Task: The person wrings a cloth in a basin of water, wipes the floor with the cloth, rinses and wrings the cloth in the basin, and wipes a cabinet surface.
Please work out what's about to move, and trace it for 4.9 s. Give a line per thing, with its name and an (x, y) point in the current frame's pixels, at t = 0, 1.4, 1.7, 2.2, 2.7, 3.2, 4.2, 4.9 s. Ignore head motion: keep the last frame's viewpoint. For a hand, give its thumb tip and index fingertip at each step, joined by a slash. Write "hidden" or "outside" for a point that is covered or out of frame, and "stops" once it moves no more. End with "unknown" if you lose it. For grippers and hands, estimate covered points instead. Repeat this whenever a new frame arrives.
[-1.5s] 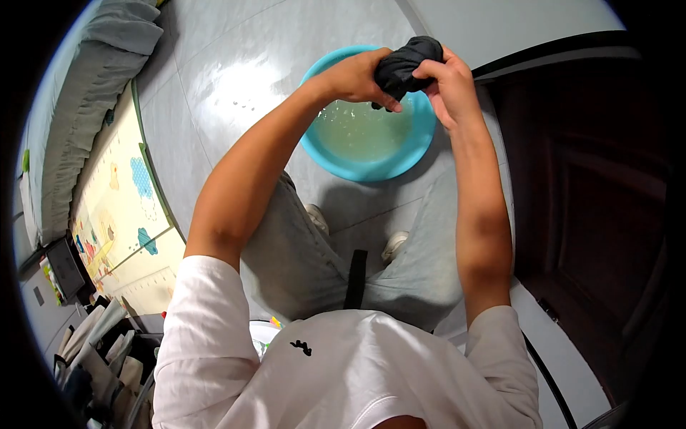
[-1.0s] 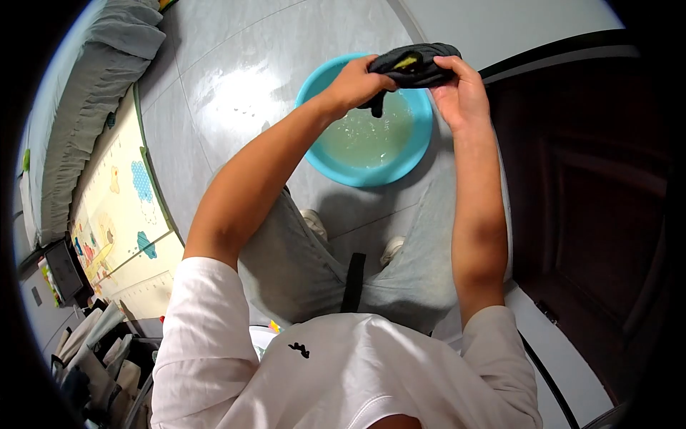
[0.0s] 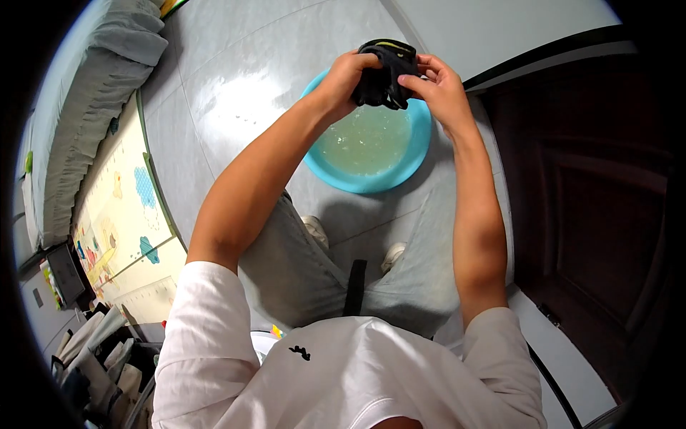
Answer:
yellow and dark gray cloth: (385, 73) (371, 79) (379, 82) (392, 87) (387, 109) (377, 126) (374, 102) (360, 123)
left hand: (381, 65)/(391, 60) (391, 85)/(386, 84) (395, 97)/(390, 91) (408, 95)/(404, 99) (409, 117)/(400, 120) (381, 143)/(374, 143) (372, 89)/(387, 103) (375, 137)/(367, 144)
right hand: (401, 78)/(406, 59) (443, 62)/(435, 60) (413, 59)/(406, 60) (404, 60)/(381, 63) (380, 76)/(379, 84) (368, 110)/(373, 116) (403, 66)/(353, 71) (348, 105)/(353, 110)

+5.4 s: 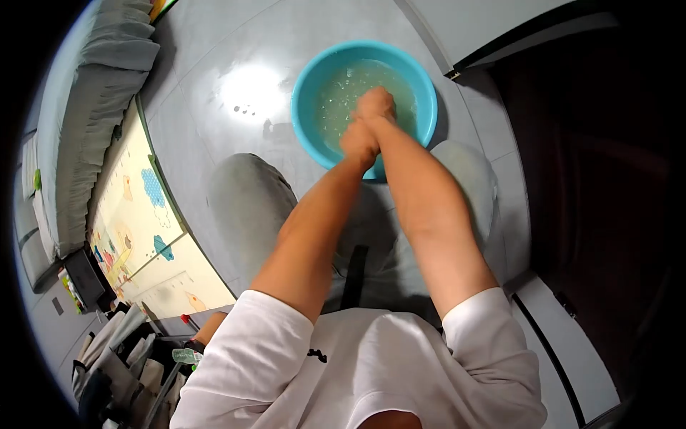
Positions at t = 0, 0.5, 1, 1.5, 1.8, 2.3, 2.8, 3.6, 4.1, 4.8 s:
yellow and dark gray cloth: (368, 103) (380, 100) (392, 97) (380, 131) (350, 93) hidden hidden hidden hidden hidden
left hand: (378, 130)/(360, 124) (382, 131)/(363, 124) (399, 109)/(392, 80) (341, 138)/(353, 115) (349, 116)/(322, 66) unknown
right hand: (360, 103)/(367, 102) (359, 103)/(376, 96) (347, 56)/(353, 53) (374, 76)/(401, 60) (449, 223)/(450, 202) unknown

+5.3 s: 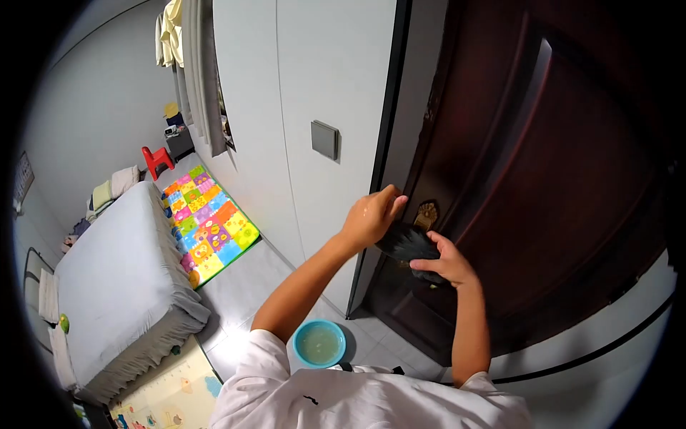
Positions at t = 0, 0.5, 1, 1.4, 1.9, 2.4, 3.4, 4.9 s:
yellow and dark gray cloth: (413, 250) (415, 247) (384, 267) (386, 258) (392, 273) (360, 253) (351, 263) (348, 290)
left hand: (406, 201)/(397, 201) (401, 225)/(400, 212) (396, 215)/(383, 216) (390, 227)/(388, 199) (387, 229)/(377, 226) (302, 203)/(298, 202) (316, 186)/(319, 189) (320, 251)/(325, 244)
right hand: (415, 262)/(415, 243) (431, 230)/(424, 211) (426, 263)/(427, 248) (408, 236)/(405, 205) (403, 252)/(418, 211) (429, 241)/(425, 228) (398, 284)/(398, 282) (385, 295)/(389, 289)

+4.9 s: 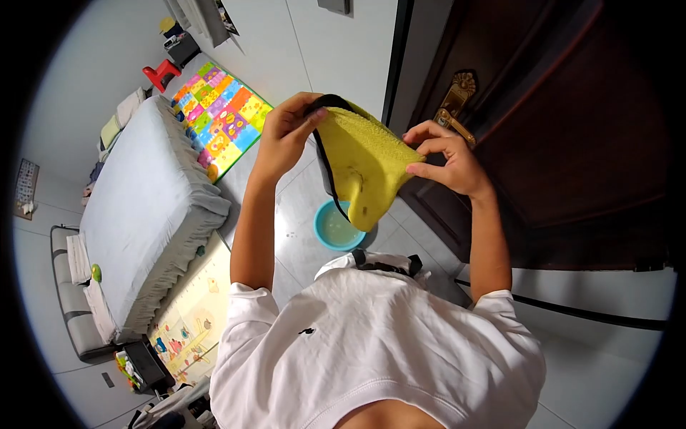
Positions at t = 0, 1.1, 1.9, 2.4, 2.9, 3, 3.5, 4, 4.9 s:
yellow and dark gray cloth: (362, 161) (363, 147) (362, 147) (344, 160) (332, 152) (338, 167) (343, 176) (311, 143) (392, 170)
left hand: (324, 110)/(331, 102) (322, 120)/(328, 112) (310, 118)/(315, 111) (288, 117)/(292, 111) (269, 163)/(277, 118) (307, 151)/(307, 108) (368, 135)/(346, 140) (266, 104)/(264, 111) (386, 164)/(387, 157)
right hand: (410, 170)/(416, 163) (419, 150)/(414, 142) (420, 151)/(425, 136) (418, 135)/(421, 120) (374, 121)/(363, 105) (349, 133)/(342, 120) (366, 163)/(352, 144) (383, 157)/(371, 146) (421, 193)/(427, 175)

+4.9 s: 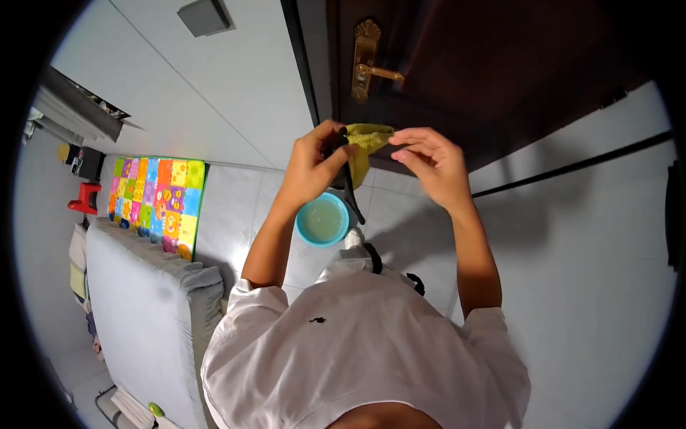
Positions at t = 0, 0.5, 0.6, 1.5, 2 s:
yellow and dark gray cloth: (360, 148) (347, 239) (342, 242) hidden (106, 39)
left hand: (352, 147)/(348, 139) (347, 218)/(336, 207) (344, 231)/(331, 218) (159, 159)/(164, 145) (169, 112)/(174, 99)
right hand: (401, 154)/(396, 134) (371, 242)/(381, 215) (368, 236)/(364, 210) unknown

